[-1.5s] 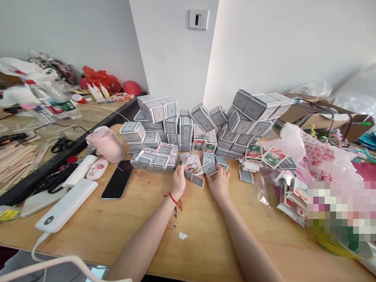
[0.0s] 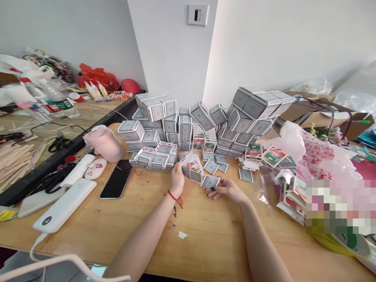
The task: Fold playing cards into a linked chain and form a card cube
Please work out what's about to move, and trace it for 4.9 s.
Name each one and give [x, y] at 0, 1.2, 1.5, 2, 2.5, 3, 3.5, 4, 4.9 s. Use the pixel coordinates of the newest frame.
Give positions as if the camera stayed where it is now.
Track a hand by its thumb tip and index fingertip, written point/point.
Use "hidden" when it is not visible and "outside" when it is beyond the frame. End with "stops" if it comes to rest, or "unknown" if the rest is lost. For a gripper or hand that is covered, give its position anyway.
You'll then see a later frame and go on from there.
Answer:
folded gray-backed playing card: [211, 183] [211, 185] [212, 184] [205, 184] [206, 186] [203, 185] [204, 179] [199, 187] [196, 191]
playing card with dark figure: [194, 164] [194, 164] [194, 164] [194, 164] [194, 164] [194, 164] [194, 164] [194, 164] [199, 175]
left hand: [180, 162]/[187, 161] [185, 163]/[188, 160] [186, 164]/[189, 160] [185, 164]/[189, 160] [187, 165]/[190, 161] [187, 165]/[191, 161] [185, 168]/[190, 170] [182, 166]/[188, 165] [182, 164]/[190, 165]
right hand: [213, 190]/[210, 185] [206, 186]/[203, 187] [205, 184]/[203, 186] [203, 184]/[198, 184] [200, 185]/[199, 188] [199, 186]/[199, 182] [200, 182]/[201, 183] [205, 175]/[204, 169] [197, 181]/[200, 172]

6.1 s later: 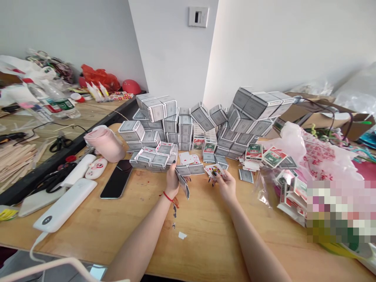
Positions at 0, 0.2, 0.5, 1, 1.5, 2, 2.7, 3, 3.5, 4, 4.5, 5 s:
linked chain of folded playing cards: [184, 173] [184, 173] [184, 173] [185, 173] [185, 174] [184, 173] [185, 173] [186, 175] [186, 177] [187, 179] [189, 181] [190, 182]
playing card with dark figure: [213, 171] [214, 170] [211, 172] [214, 170] [212, 172] [214, 171] [213, 171] [212, 175] [211, 177] [210, 180] stops
right hand: [215, 173]/[214, 174] [217, 173]/[215, 173] [213, 174]/[212, 175] [216, 173]/[214, 174] [214, 175]/[212, 176] [216, 174]/[214, 175] [214, 174]/[213, 176] [212, 178]/[209, 178] [214, 178]/[210, 180] [214, 179]/[210, 183] [215, 180]/[210, 182] [216, 182]/[211, 185]

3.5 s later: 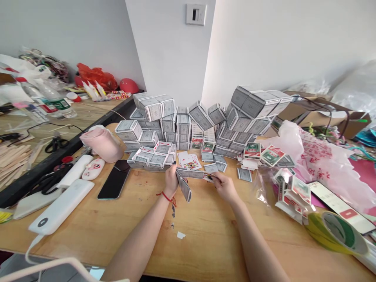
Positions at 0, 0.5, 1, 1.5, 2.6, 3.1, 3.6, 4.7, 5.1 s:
linked chain of folded playing cards: [184, 177] [186, 179] [187, 181] [189, 182] [191, 182] [192, 182] [186, 183] [194, 186] [194, 186]
left hand: [177, 166]/[183, 174] [176, 167]/[182, 173] [177, 166]/[184, 171] [178, 166]/[184, 172] [178, 166]/[184, 174] [179, 167]/[182, 175] [189, 175]/[193, 172] [191, 176]/[194, 177] [190, 174]/[193, 175]
right hand: [213, 178]/[208, 180] [213, 179]/[209, 183] [214, 180]/[209, 181] [214, 181]/[210, 184] [215, 183]/[207, 181] [215, 184]/[207, 183] [216, 179]/[210, 178] [207, 184]/[203, 186] [210, 182]/[208, 187]

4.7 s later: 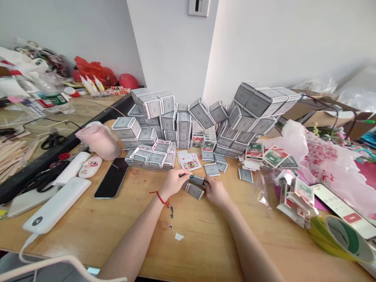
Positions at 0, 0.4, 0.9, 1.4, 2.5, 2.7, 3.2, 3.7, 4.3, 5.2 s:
linked chain of folded playing cards: [193, 186] [194, 186] [195, 186] [199, 201] [196, 221] [197, 221] [194, 221] [190, 217] [185, 221] [189, 204]
playing card with dark figure: [203, 180] [205, 180] [205, 179] [206, 169] [198, 177] [196, 178] [197, 179] [199, 177] [196, 181] [192, 165]
left hand: [191, 176]/[194, 177] [190, 174]/[193, 175] [190, 174]/[193, 174] [200, 184]/[203, 178] [192, 177]/[196, 178] [191, 177]/[197, 176] [196, 175]/[195, 179] [197, 174]/[195, 178] [194, 174]/[192, 182] [192, 173]/[191, 176]
right hand: [207, 185]/[203, 186] [210, 182]/[208, 188] [208, 182]/[207, 185] [212, 171]/[211, 176] [204, 174]/[200, 177] [202, 175]/[200, 180] [200, 177]/[198, 179] [204, 175]/[203, 182] [200, 179]/[202, 188] [199, 167]/[201, 166]

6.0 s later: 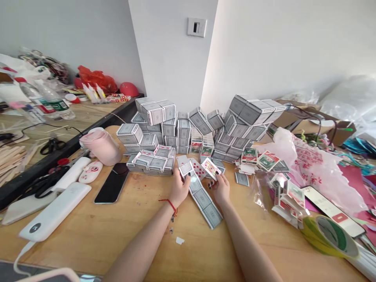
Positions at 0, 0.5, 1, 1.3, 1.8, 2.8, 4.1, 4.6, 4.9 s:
linked chain of folded playing cards: [201, 197] [195, 189] [203, 194] [201, 191] [192, 177] [195, 181] [196, 182] [203, 180] [186, 209]
playing card with red and yellow figure: [211, 168] [216, 168] [217, 168] [222, 167] [214, 172] [211, 178] [209, 180] [213, 169] [209, 170]
left hand: [188, 176]/[186, 173] [188, 181]/[185, 175] [201, 205]/[206, 183] [202, 204]/[204, 180] [196, 187]/[189, 169] [195, 190]/[193, 173] [195, 190]/[194, 176] [200, 187]/[200, 177] [196, 180]/[195, 173]
right hand: [215, 174]/[215, 177] [222, 174]/[221, 175] [222, 174]/[223, 176] [223, 173]/[225, 174] [222, 176]/[221, 173] [217, 178]/[213, 177] [212, 179]/[210, 185] [213, 175]/[209, 173] [210, 176]/[208, 173]

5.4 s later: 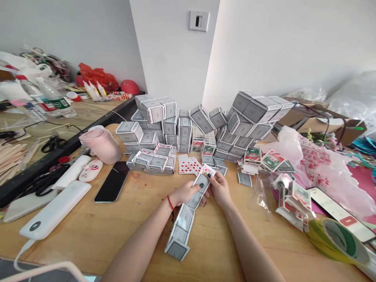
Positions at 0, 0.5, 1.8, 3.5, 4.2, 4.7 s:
linked chain of folded playing cards: [186, 215] [183, 216] [193, 214] [232, 218] [238, 199] [205, 167]
playing card with red and yellow figure: [208, 172] [209, 172] [203, 169] [204, 179] [202, 184] [199, 180]
left hand: [205, 186]/[207, 196] [199, 176]/[207, 190] [197, 178]/[195, 179] [204, 188]/[202, 182] [201, 183]/[200, 184] [198, 178]/[193, 180]

